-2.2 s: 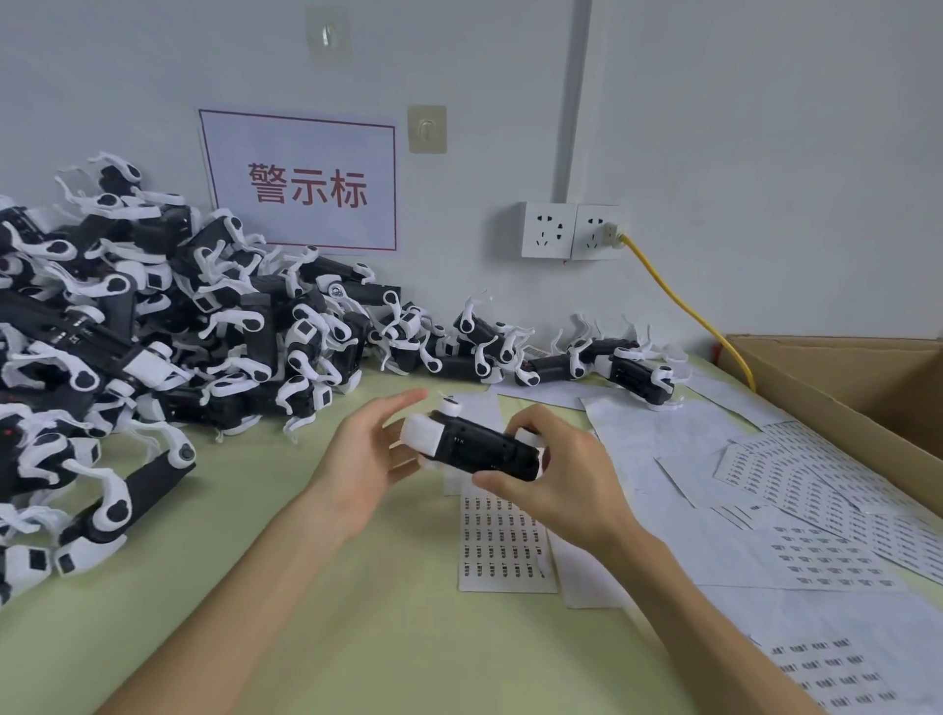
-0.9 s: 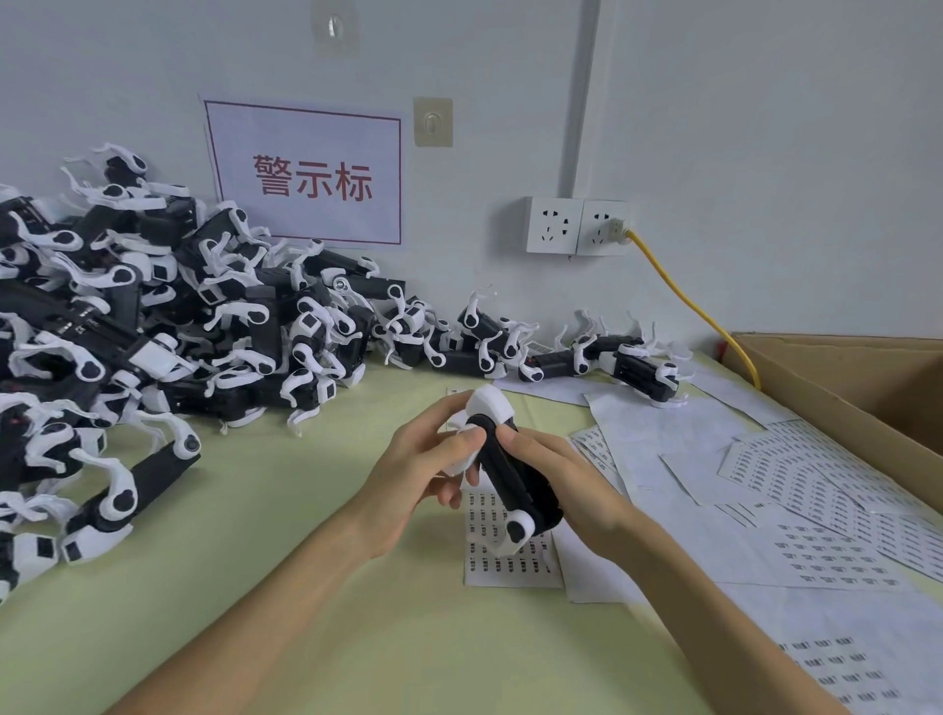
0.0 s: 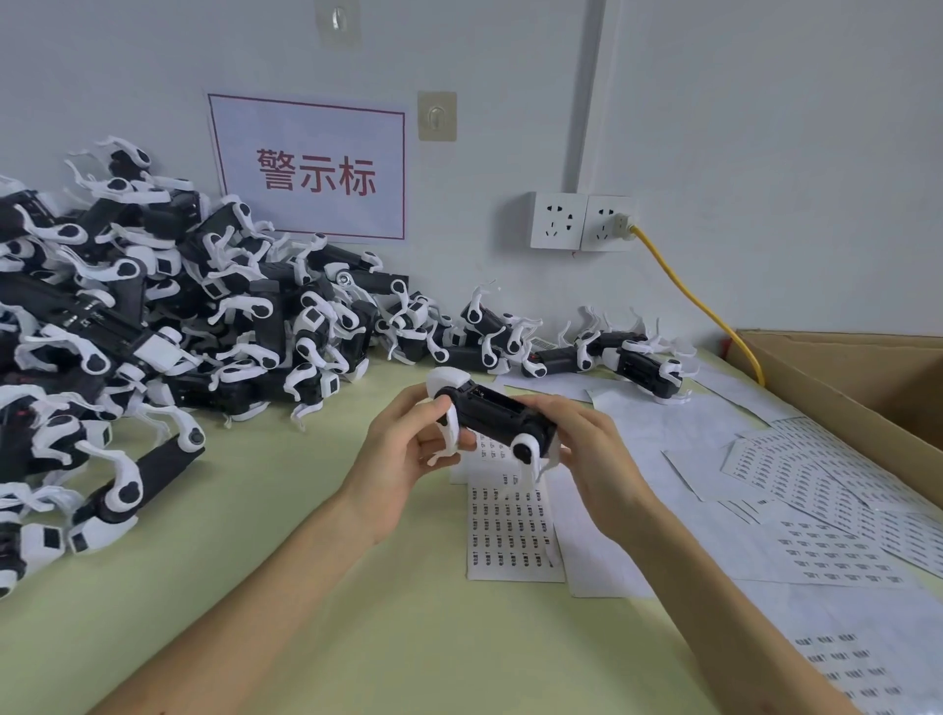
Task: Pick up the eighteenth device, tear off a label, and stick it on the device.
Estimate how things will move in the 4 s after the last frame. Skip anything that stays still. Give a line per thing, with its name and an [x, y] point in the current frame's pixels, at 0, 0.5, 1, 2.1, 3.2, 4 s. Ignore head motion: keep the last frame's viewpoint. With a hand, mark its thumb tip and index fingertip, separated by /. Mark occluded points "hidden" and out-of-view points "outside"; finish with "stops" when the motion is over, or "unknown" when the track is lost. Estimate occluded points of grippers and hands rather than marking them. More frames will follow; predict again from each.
black and white robot dog toy: [494, 416] [431, 401] stops
white sheet of printed labels: [514, 512] [514, 512] [517, 494] [502, 496] [505, 515] [500, 540]
left hand: [449, 401]/[458, 403] [410, 409]/[397, 404] [413, 414]/[385, 412] [497, 453]/[488, 455] [497, 475]/[503, 476] [487, 443]/[500, 431]
right hand: [536, 401]/[506, 403] [509, 458]/[526, 416] [509, 451]/[516, 435] [501, 436]/[502, 421] [525, 424]/[517, 427] [515, 445]/[499, 399]

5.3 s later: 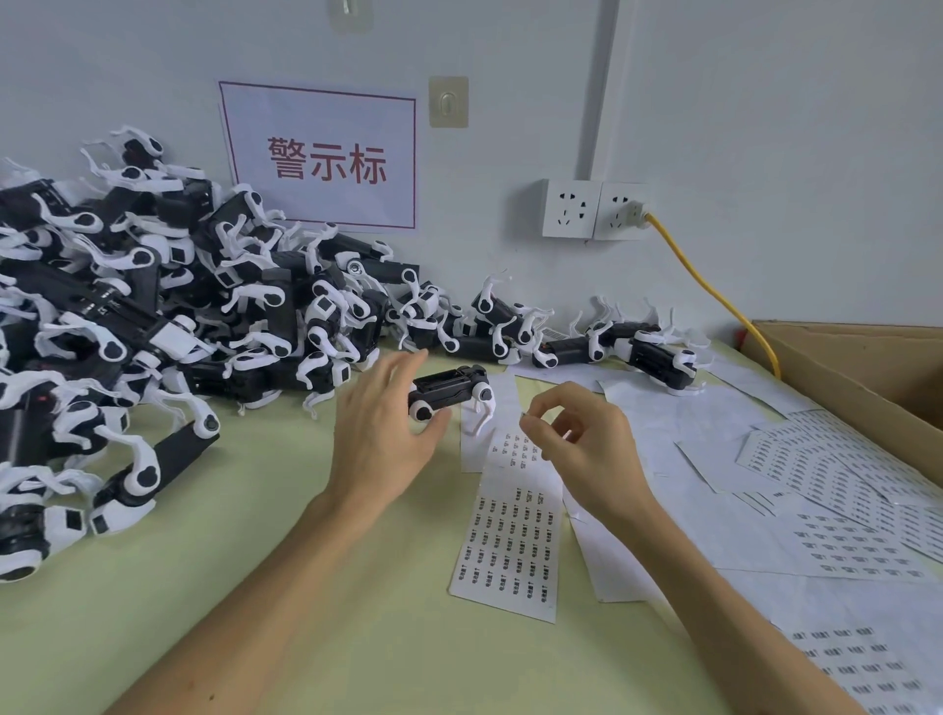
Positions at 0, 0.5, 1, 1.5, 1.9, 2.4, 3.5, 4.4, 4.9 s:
black and white robot dog toy: [443, 389] [434, 402] [447, 406] [480, 437] [487, 445] [490, 446] [491, 445] [489, 448] [472, 447]
small white label sticker: [525, 414] [515, 409] [516, 410] [514, 419] [507, 425] [509, 423] [509, 422] [499, 420] [490, 416]
left hand: [443, 409]/[425, 360] [432, 417]/[423, 392] [464, 411]/[467, 407] [503, 442]/[512, 421] [504, 449]/[517, 420] [510, 452]/[513, 415] [513, 452]/[505, 411] [500, 438]/[518, 417] [482, 409]/[497, 433]
right hand: [523, 419]/[528, 423] [522, 421]/[519, 418] [528, 419]/[523, 423] [516, 419]/[519, 429] [511, 422]/[508, 436] [516, 418]/[518, 433] [514, 421]/[519, 433] [517, 420]/[518, 429] [508, 439]/[505, 423]

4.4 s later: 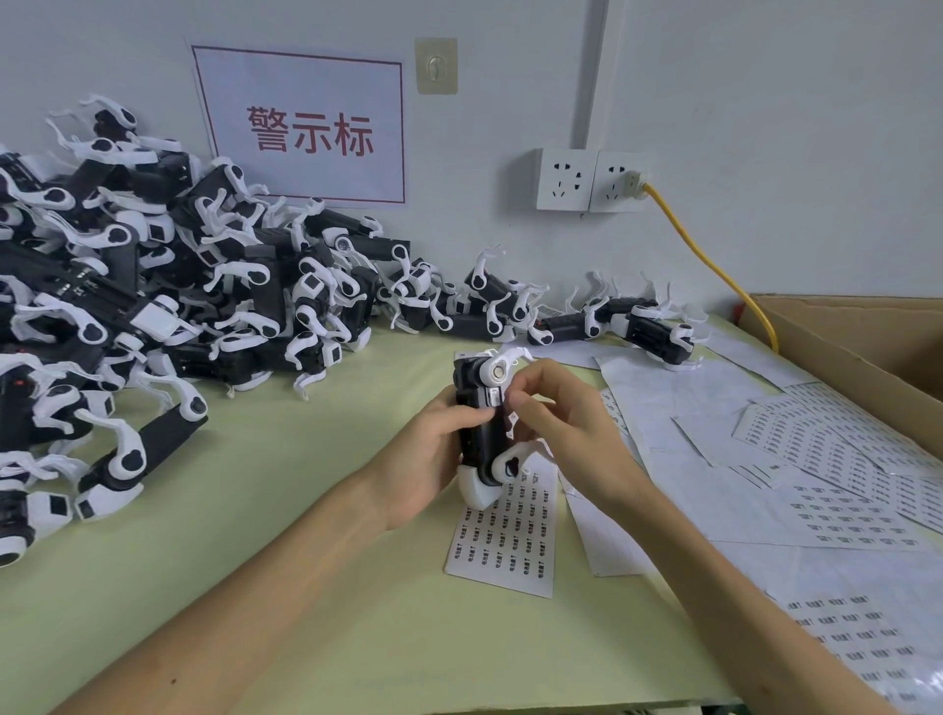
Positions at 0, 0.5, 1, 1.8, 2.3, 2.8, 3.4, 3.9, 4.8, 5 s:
black and white robot dog toy: [482, 425] [466, 424] [469, 423] [464, 421] [455, 417] [482, 456] [468, 429] [501, 398] hidden hidden
small white label sticker: [492, 397] [483, 393] [475, 389] hidden hidden hidden hidden hidden hidden hidden
left hand: [493, 415]/[512, 393] [475, 386]/[491, 410] [488, 403]/[495, 388] [471, 389]/[486, 385] [455, 379]/[477, 400] [496, 423]/[526, 446] [451, 376]/[484, 402] [396, 360]/[420, 374] [292, 344]/[317, 352] [288, 350]/[310, 362]
right hand: [510, 396]/[512, 405] [501, 416]/[499, 399] [504, 415]/[499, 402] [503, 418]/[496, 407] [541, 388]/[535, 394] [542, 361]/[500, 376] [520, 399]/[508, 384] [540, 385]/[526, 398] [666, 351]/[658, 348] [645, 355]/[635, 353]

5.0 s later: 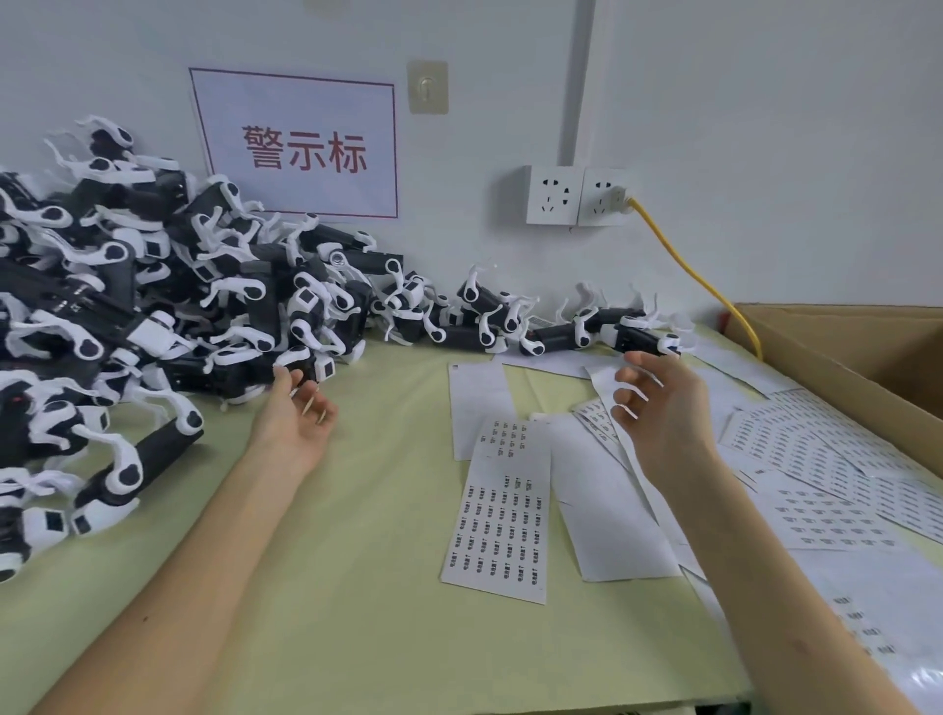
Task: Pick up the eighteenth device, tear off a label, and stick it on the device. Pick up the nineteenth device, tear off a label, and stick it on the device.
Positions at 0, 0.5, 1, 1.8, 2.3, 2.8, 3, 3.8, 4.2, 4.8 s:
black and white robot dog toy: [268, 370] [267, 372] [410, 374] [380, 333] [451, 343] [496, 383] [524, 382] [503, 409] [494, 408] [491, 433]
black and white robot dog toy: [203, 374] [203, 374] [336, 408] [406, 416] stops
left hand: [283, 363]/[305, 375] [293, 382]/[296, 381] [427, 405]/[432, 422] [352, 374]/[356, 377] [412, 373]/[424, 384] [442, 384]/[468, 396] [461, 382]/[481, 401] [484, 413]/[474, 472] [507, 419]/[514, 417] [508, 412]/[513, 413]
right hand: [632, 364]/[623, 362] [607, 369]/[598, 371] [585, 375]/[574, 378] [567, 391]/[551, 401] [514, 418]/[513, 356] [513, 415]/[508, 367] [553, 376]/[517, 391] [534, 396]/[502, 409] [531, 384]/[487, 401] [504, 415]/[505, 435]

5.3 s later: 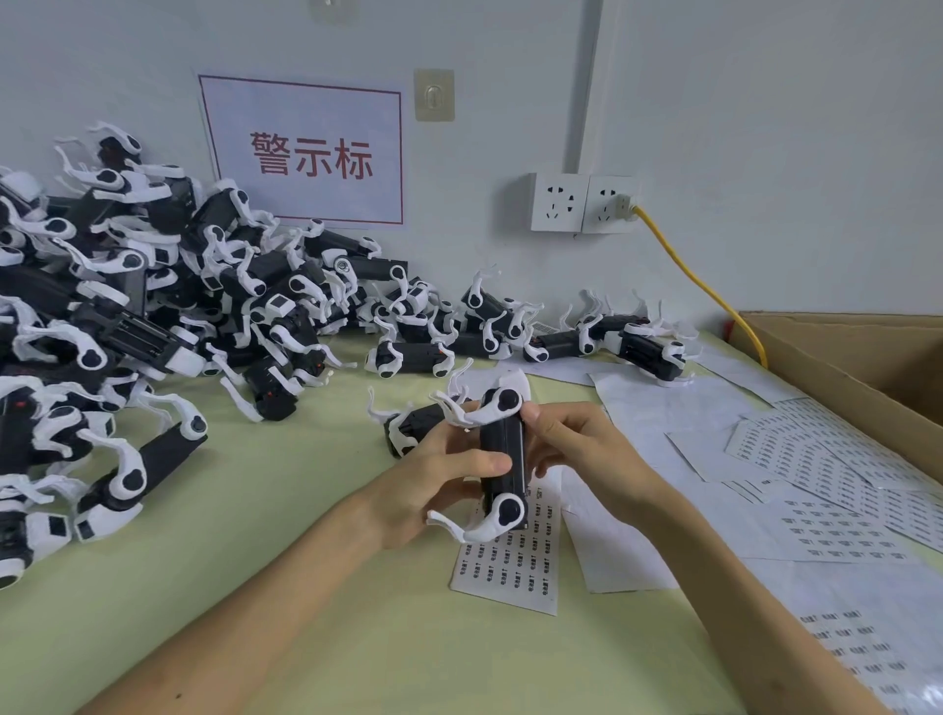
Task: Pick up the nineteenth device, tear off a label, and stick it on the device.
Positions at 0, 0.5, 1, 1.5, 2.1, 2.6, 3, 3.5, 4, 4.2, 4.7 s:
white sheet of printed labels: [513, 537] [513, 537] [517, 528] [506, 552] [528, 492] [519, 480] [516, 493] [514, 502] [510, 505] stops
black and white robot dog toy: [502, 454] [480, 410] [444, 400] [457, 419] [488, 449] [476, 430] [476, 426] [484, 441] [480, 434] [484, 440] [488, 447]
left hand: [509, 465]/[519, 431] [477, 416]/[497, 391] [447, 384]/[466, 384] [461, 402]/[482, 410] [504, 454]/[507, 432] [492, 422]/[494, 427] [488, 420]/[498, 425] [498, 433]/[516, 421] [493, 428]/[511, 421] [500, 432]/[517, 420] [507, 435]/[522, 421]
right hand: [523, 402]/[512, 454] [505, 424]/[524, 454] [511, 473]/[525, 416] [539, 471]/[530, 429] [581, 381]/[552, 370] [554, 402]/[549, 382] [508, 427]/[512, 413] [514, 423]/[519, 428] [498, 423]/[511, 432] [504, 424]/[518, 433] [510, 428]/[525, 440]

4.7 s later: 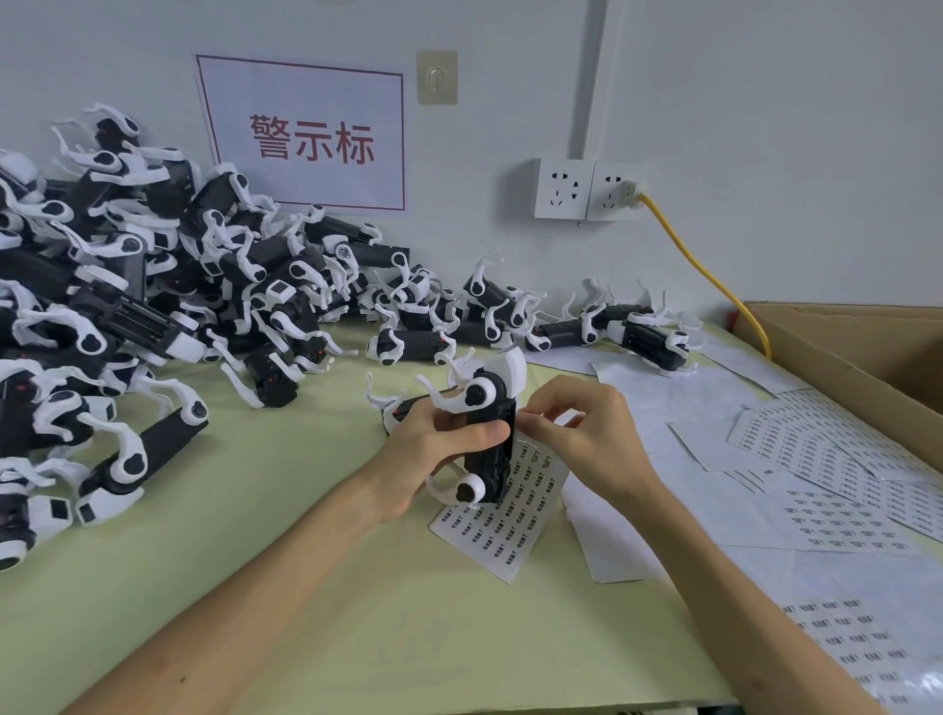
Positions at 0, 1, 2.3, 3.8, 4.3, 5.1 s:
black and white robot dog toy: [489, 433] [483, 417] [480, 412] [528, 345] [531, 429] [496, 425]
small white label sticker: [520, 419] [534, 388] [526, 395] hidden hidden [523, 401]
left hand: [509, 422]/[524, 408] [491, 410]/[515, 388] [487, 407]/[509, 396] [512, 445]/[535, 388] [476, 409]/[520, 422] [503, 409]/[506, 408]
right hand: [511, 415]/[527, 428] [550, 407]/[535, 358] [528, 402]/[526, 393] [588, 352]/[561, 342] [562, 364]/[540, 348] [528, 396]/[529, 405]

